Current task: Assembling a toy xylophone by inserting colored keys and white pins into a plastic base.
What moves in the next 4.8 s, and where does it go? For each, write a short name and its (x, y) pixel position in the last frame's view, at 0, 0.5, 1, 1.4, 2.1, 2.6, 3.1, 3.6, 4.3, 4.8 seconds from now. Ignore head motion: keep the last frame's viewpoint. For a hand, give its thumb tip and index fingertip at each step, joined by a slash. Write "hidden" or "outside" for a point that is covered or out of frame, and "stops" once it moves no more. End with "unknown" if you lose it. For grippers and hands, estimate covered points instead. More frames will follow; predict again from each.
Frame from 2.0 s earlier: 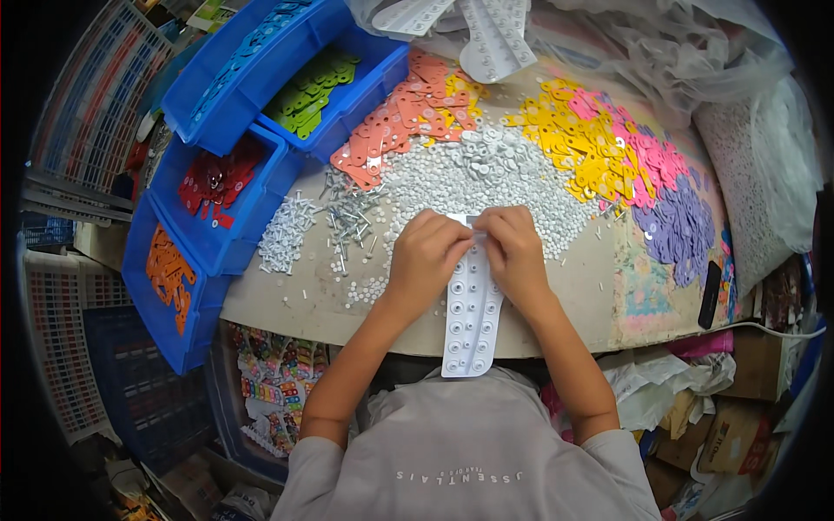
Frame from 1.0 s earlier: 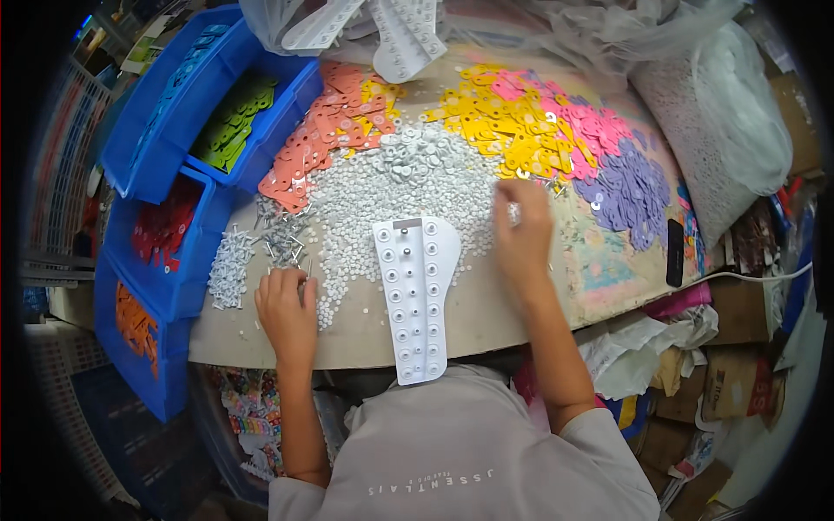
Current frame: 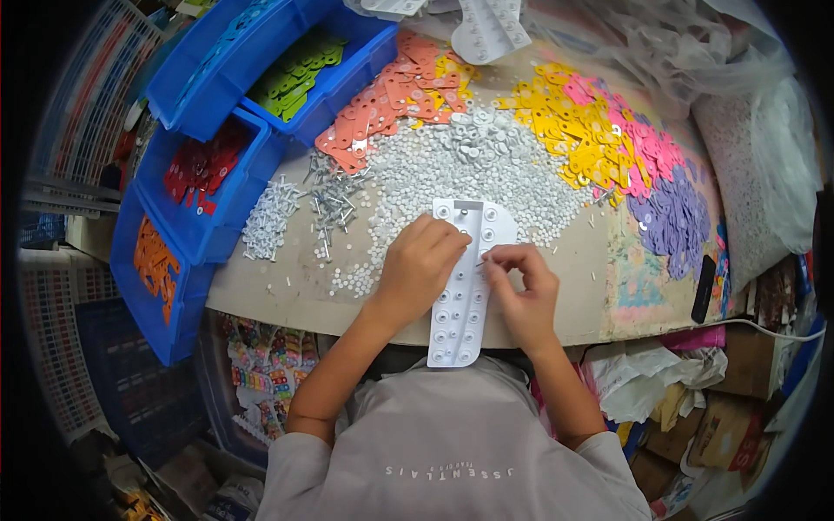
left hand: (459, 250)/(463, 241) (375, 234)/(375, 225) (351, 224)/(344, 219) (355, 220)/(350, 214) (439, 282)/(442, 265) (453, 305)/(443, 295) (458, 313)/(454, 305) (354, 227)/(350, 221) (406, 285)/(410, 273) (439, 331)/(432, 323)
right hand: (494, 265)/(496, 258) (473, 281)/(472, 274) (616, 210)/(623, 203) (619, 209)/(620, 209) (475, 298)/(473, 289) (604, 196)/(609, 188) (603, 198)/(608, 195) (605, 198)/(607, 197) (472, 333)/(471, 324) (468, 333)/(471, 327)

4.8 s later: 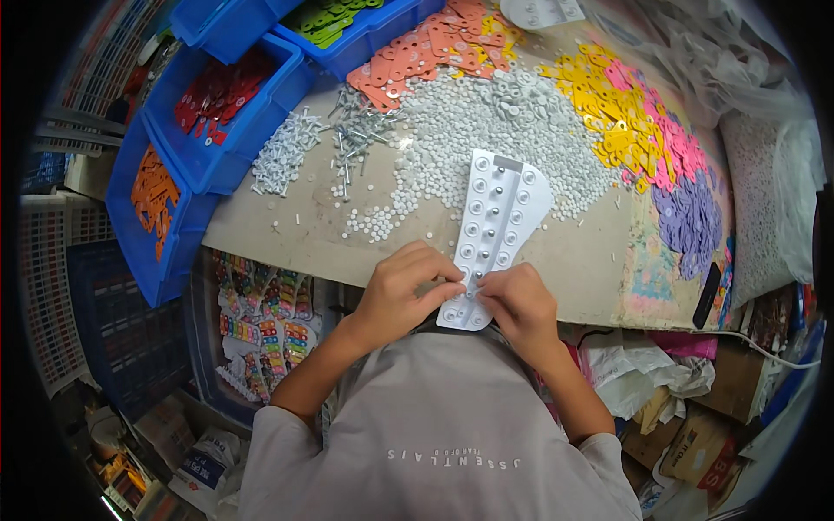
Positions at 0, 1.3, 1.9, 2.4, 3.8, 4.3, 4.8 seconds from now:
white plastic xylophone base: (491, 240) (492, 240) (494, 237) (493, 223) stops
left hand: (457, 289)/(452, 278) (463, 316)/(460, 309) (457, 339)/(465, 315) (461, 314)/(469, 284) (498, 105)/(495, 105) (478, 152)/(479, 147) (482, 152)/(476, 144)
right hand: (485, 296)/(490, 289) (491, 293)/(483, 283) (492, 291)/(485, 280) (520, 245)/(517, 240) (545, 133)/(547, 125) (548, 164)/(550, 156) (539, 163)/(539, 160)

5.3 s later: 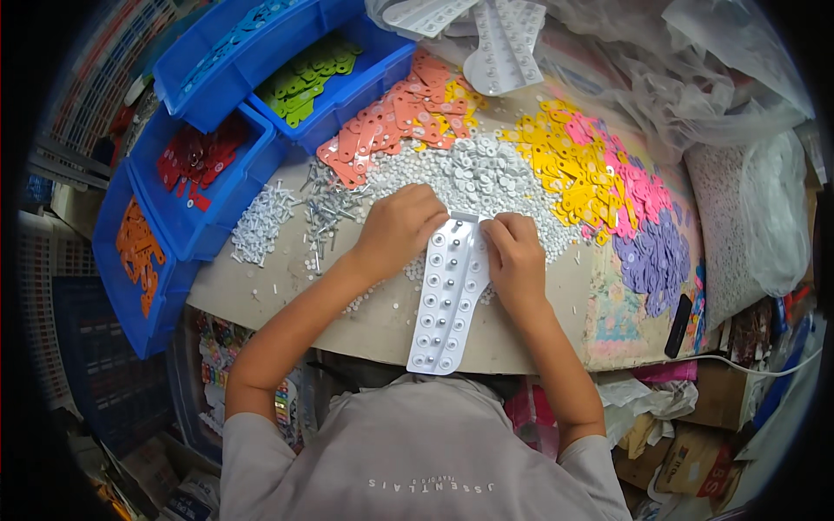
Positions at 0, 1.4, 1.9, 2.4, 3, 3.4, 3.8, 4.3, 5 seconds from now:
left hand: (444, 218)/(438, 215) (438, 207)/(438, 199) (439, 252)/(440, 246) (439, 249)/(437, 243) (431, 253)/(443, 243) (443, 243)/(443, 236) (439, 251)/(442, 240) (442, 245)/(440, 236) (444, 244)/(442, 240)
right hand: (490, 237)/(489, 226) (493, 207)/(491, 199) (490, 206)/(492, 198) (497, 242)/(500, 235) (485, 252)/(492, 248) stops

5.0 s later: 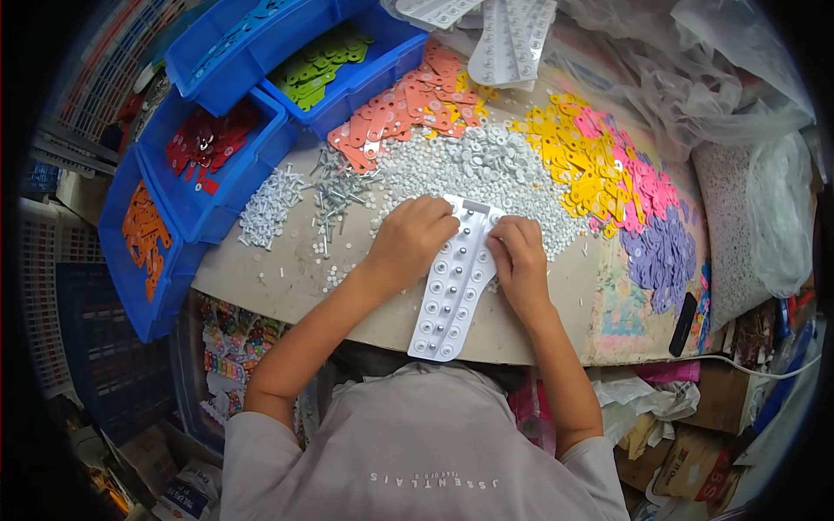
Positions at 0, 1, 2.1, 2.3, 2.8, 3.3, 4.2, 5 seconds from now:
left hand: (452, 231)/(450, 226) (436, 158)/(434, 150) (446, 250)/(446, 244) (445, 251)/(444, 242) (445, 241)/(444, 233) (472, 172)/(469, 167) (441, 275)/(442, 266) (441, 272)/(439, 261)

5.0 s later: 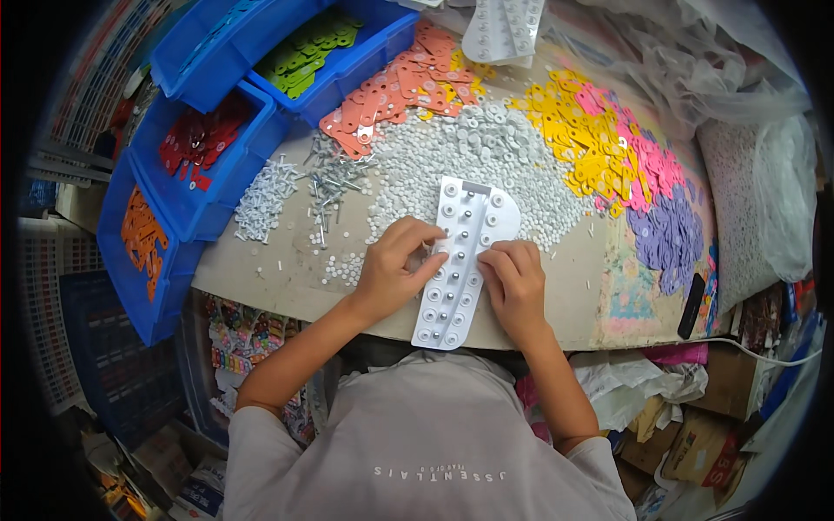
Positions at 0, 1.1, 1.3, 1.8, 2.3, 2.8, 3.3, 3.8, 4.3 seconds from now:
left hand: (443, 257)/(441, 246) (416, 196)/(416, 191) (415, 168)/(414, 163) (483, 161)/(481, 158) (487, 160)/(493, 156) (455, 214)/(458, 202) (443, 282)/(443, 274) (435, 281)/(433, 273) (435, 279)/(436, 274)
right hand: (484, 265)/(487, 258) (512, 247)/(513, 242) (544, 216)/(543, 210) (516, 162)/(519, 157) (516, 161)/(521, 157) (508, 270)/(508, 264) (478, 286)/(483, 278) (475, 286)/(477, 277) (540, 158)/(543, 152)

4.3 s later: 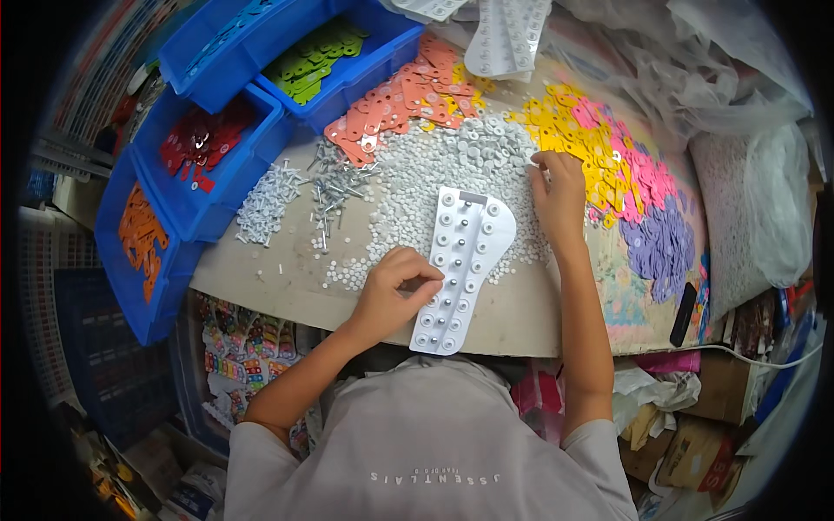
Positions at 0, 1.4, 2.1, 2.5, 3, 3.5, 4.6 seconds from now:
left hand: (433, 286)/(435, 280) (461, 161)/(461, 153) (428, 311)/(435, 302) (428, 307)/(430, 298) (427, 308)/(431, 300) (434, 172)/(435, 166) (468, 155)/(461, 151)
right hand: (535, 170)/(538, 164) (521, 263)/(525, 257) (469, 311)/(474, 304) (466, 313)/(468, 306) (493, 296)/(496, 293) (495, 171)/(498, 166) (469, 326)/(468, 321)

